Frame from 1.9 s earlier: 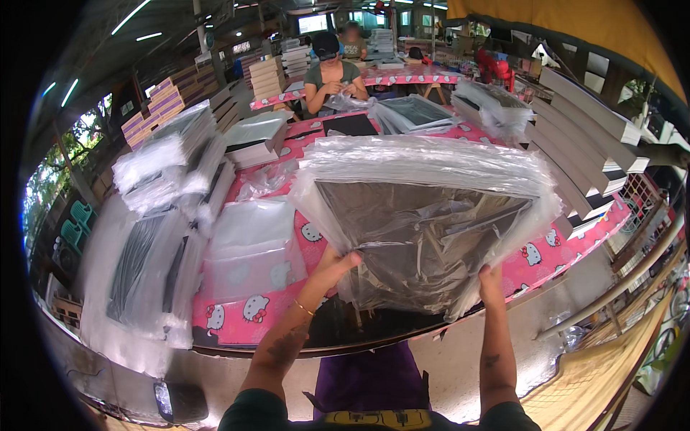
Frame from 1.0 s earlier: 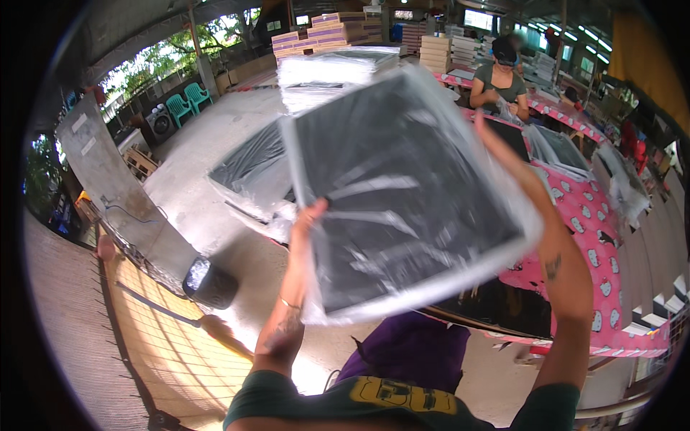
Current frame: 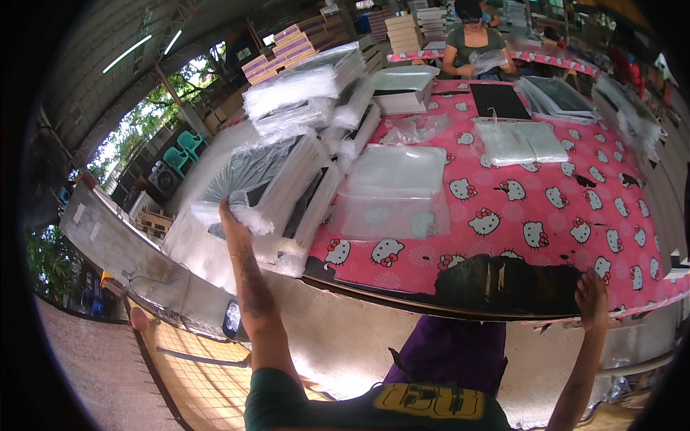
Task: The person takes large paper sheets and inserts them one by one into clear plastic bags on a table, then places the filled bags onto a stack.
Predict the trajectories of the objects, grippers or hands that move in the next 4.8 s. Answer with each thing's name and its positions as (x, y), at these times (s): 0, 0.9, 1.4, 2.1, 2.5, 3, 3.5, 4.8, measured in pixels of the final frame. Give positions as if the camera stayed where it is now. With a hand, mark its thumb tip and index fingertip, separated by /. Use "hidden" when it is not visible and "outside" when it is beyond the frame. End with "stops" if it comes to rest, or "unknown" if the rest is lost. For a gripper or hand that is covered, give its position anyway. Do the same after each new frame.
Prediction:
thick stack of black-and-white paper sheets: hidden hidden hidden hidden hidden (548, 186) (504, 144) (513, 189)

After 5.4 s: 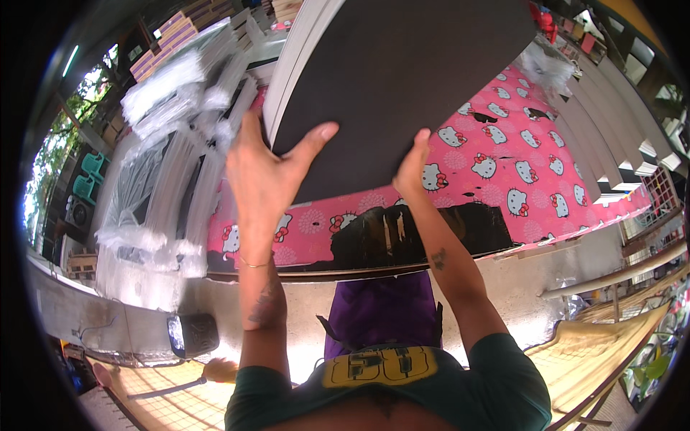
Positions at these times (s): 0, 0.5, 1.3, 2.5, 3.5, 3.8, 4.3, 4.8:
thick stack of black-and-white paper sheets: (383, 92) (393, 85) (309, 94) (373, 187) (381, 201) stops
clear plastic bag: hidden hidden hidden hidden (262, 187) (280, 219) (437, 190) (455, 199)
clear plastic bag: hidden hidden hidden hidden (274, 180) (290, 208) (218, 152) (259, 192)
left hand: (335, 128)/(289, 123) (340, 133)/(279, 124) (274, 192)/(285, 179) (315, 213)/(320, 227) (273, 205)/(270, 202) (313, 254)/(309, 241) (170, 164)/(171, 157) (292, 105)/(288, 94)
right hand: (428, 133)/(411, 131) (405, 143)/(385, 131) (405, 141)/(423, 135) (440, 213)/(445, 214) (378, 245)/(371, 226) (321, 240)/(313, 236) (526, 172)/(505, 164) (439, 222)/(439, 209)

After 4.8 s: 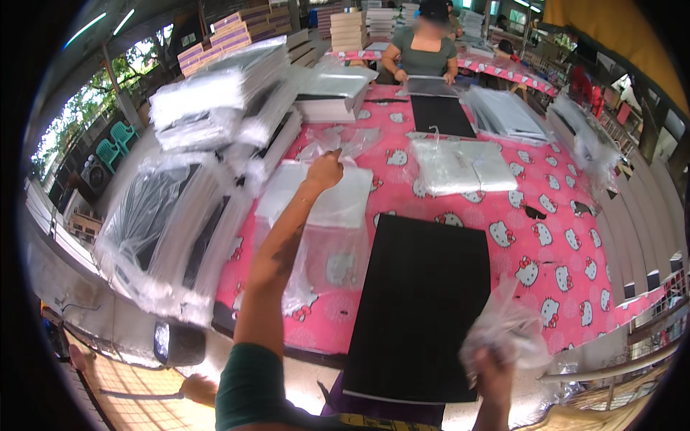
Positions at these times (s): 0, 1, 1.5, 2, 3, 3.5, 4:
clear plastic bag: (505, 329) (481, 332) (482, 331) (483, 331) (455, 369) (439, 365) (428, 396)
left hand: (343, 162)/(340, 147) (369, 162)/(363, 161) (370, 161)/(362, 158) (371, 161)/(363, 159) (414, 349)/(410, 347) (367, 333)/(362, 320) (368, 387)/(411, 387)
right hand: (483, 351)/(485, 335) (432, 368)/(437, 346) (433, 367)/(437, 346) (433, 365)/(436, 346) (463, 383)/(461, 367) (507, 381)/(509, 348) (494, 372)/(502, 344)

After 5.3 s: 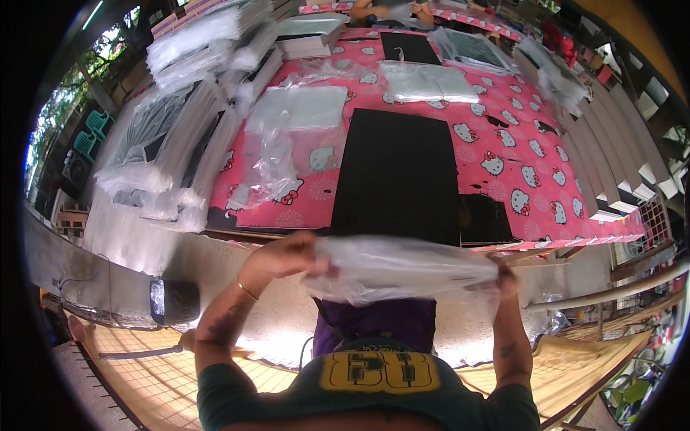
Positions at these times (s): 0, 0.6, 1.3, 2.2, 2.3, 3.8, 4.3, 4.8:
clear plastic bag: (401, 269) (397, 279) (407, 64) (510, 173) (505, 171) (529, 171) stops
clear plastic bag: (270, 164) (270, 164) (270, 164) (282, 163) (277, 164) (399, 204) (400, 159) (351, 242)
black-and-white paper sheet: (397, 178) (404, 200) (406, 74) (512, 171) (507, 169) (527, 171) stops
left hand: (322, 274)/(326, 266) (330, 271)/(327, 243) (321, 121)/(328, 115) (284, 173)/(279, 167) (280, 174)/(275, 170) (351, 179)/(345, 184) (339, 166)/(336, 151) (328, 191)/(346, 181)
right hand: (476, 288)/(468, 289) (479, 279)/(479, 261) (472, 130)/(463, 127) (541, 199)/(539, 198) (539, 199)/(538, 196) (452, 204)/(449, 191) (470, 209)/(492, 204) (454, 283)/(462, 282)

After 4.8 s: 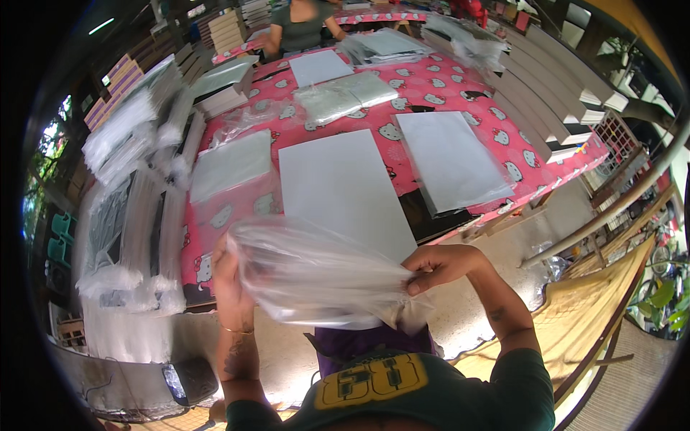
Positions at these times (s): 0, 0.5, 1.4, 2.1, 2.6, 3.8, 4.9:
clear plastic bag: (318, 275) (367, 298) (363, 317) (299, 96) (300, 94) (431, 92) (440, 163)
black-and-white paper sheet: (343, 203) (343, 203) (339, 253) (300, 97) (302, 94) (431, 92) (440, 163)
left hand: (257, 251)/(273, 233) (280, 306)/(283, 300) (257, 312)/(245, 288) (247, 181)/(251, 177) (228, 98)/(230, 87) (409, 138)/(397, 115) (431, 210)/(427, 205)
right hand: (416, 287)/(425, 281) (443, 295)/(428, 287) (455, 277)/(443, 253) (380, 132)/(374, 133) (373, 42)/(375, 35) (506, 138)/(506, 134) (502, 175)/(508, 174)

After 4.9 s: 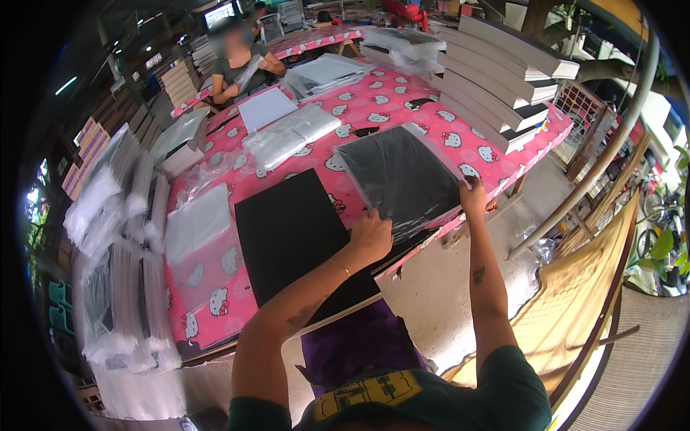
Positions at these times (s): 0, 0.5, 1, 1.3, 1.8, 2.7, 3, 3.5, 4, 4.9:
crumpled clear plastic bag: (207, 177) (207, 177) (207, 177) (201, 177) (196, 185) (220, 254) (235, 250) (243, 269) (270, 310) (319, 366)
left hand: (393, 233)/(387, 229) (382, 229)/(378, 231) (222, 187)/(217, 182) (223, 173)/(219, 165) (179, 163)/(186, 176) (263, 283)/(246, 280) (252, 272)/(252, 270) (238, 280)/(236, 275) (229, 329)/(235, 326) (264, 371)/(256, 365)
right hand: (465, 180)/(473, 177) (451, 201)/(456, 196) (492, 213)/(497, 206) (459, 197)/(461, 188) (270, 171)/(272, 159) (286, 239)/(285, 237) (293, 262)/(291, 261) (295, 266)/(284, 253) (368, 269)/(359, 261) (413, 359)/(393, 352)

